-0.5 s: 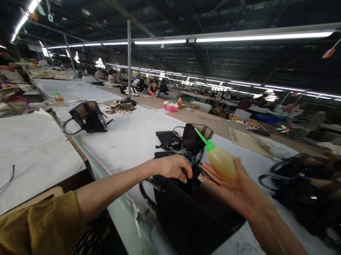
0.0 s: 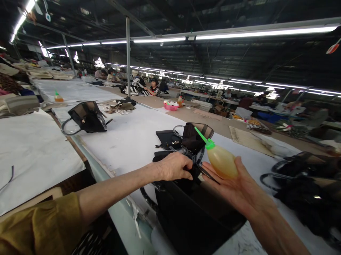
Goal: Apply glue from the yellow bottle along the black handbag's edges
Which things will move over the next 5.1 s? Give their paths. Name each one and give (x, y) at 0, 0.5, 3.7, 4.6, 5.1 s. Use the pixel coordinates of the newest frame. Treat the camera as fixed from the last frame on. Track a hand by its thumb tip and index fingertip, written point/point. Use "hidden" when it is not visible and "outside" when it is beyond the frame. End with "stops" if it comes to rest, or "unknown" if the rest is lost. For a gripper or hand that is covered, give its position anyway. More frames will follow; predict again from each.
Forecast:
black handbag with plastic-wrapped handles: (194, 211) (196, 209) hidden hidden (131, 209)
yellow glue bottle with green nozzle: (222, 161) (219, 162) (206, 192) (208, 191) (205, 198)
left hand: (192, 180)/(188, 173) (197, 190)/(181, 177) unknown
right hand: (228, 158)/(213, 158) (225, 158)/(211, 158) (207, 201)/(207, 179) (210, 195)/(212, 178) (205, 202)/(206, 184)

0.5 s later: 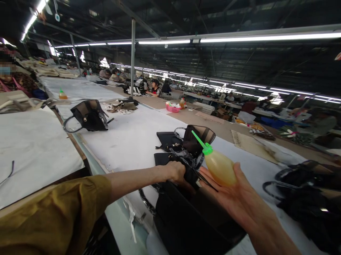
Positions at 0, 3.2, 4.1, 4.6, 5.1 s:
black handbag with plastic-wrapped handles: (194, 216) hidden hidden (127, 212) (129, 212)
yellow glue bottle with green nozzle: (220, 167) (205, 198) (208, 198) (204, 205) (204, 204)
right hand: (226, 164)/(211, 162) (205, 209)/(207, 184) (209, 202)/(212, 184) (204, 209)/(206, 189) (203, 208)/(207, 190)

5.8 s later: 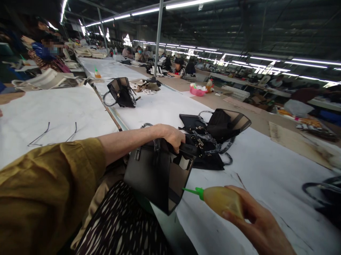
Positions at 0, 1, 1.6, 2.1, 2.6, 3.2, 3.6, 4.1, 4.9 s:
black handbag with plastic-wrapped handles: (159, 172) (179, 165) (189, 167) (184, 168) (179, 175) (173, 186) (172, 188) (170, 193) (168, 195)
yellow glue bottle with green nozzle: (222, 201) (243, 197) (254, 198) (238, 190) (232, 193) (231, 195) (230, 200) (234, 203) (235, 205)
left hand: (177, 153)/(180, 151) (193, 152)/(194, 146) (202, 156)/(204, 153) (195, 165)/(200, 161) (189, 169)/(189, 171) (186, 171)/(182, 175) (184, 172)/(182, 175) (183, 175)/(181, 179) (181, 178)/(179, 182)
right hand: (223, 207)/(224, 189) (247, 198)/(243, 188) (258, 200)/(253, 192) (239, 191)/(236, 182) (232, 194)/(231, 187) (233, 193)/(230, 191) (233, 200)/(229, 198) (236, 199)/(231, 201) (239, 200)/(232, 201)

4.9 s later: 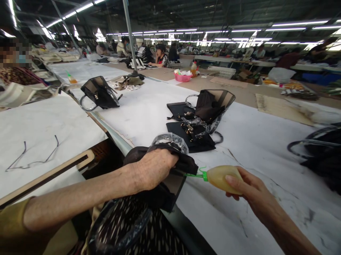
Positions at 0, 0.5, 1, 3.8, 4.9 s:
black handbag with plastic-wrapped handles: (158, 186) (158, 185) (157, 187) (157, 188) (160, 170)
yellow glue bottle with green nozzle: (224, 178) (223, 184) (225, 193) (229, 211) (220, 187)
left hand: (168, 166)/(168, 170) (169, 164)/(168, 170) (169, 167)/(168, 170) (170, 167)/(170, 170) (174, 156)/(172, 159)
right hand: (225, 174)/(222, 175) (224, 178)/(221, 182) (227, 190)/(221, 189) (233, 210)/(226, 205) (221, 184)/(220, 182)

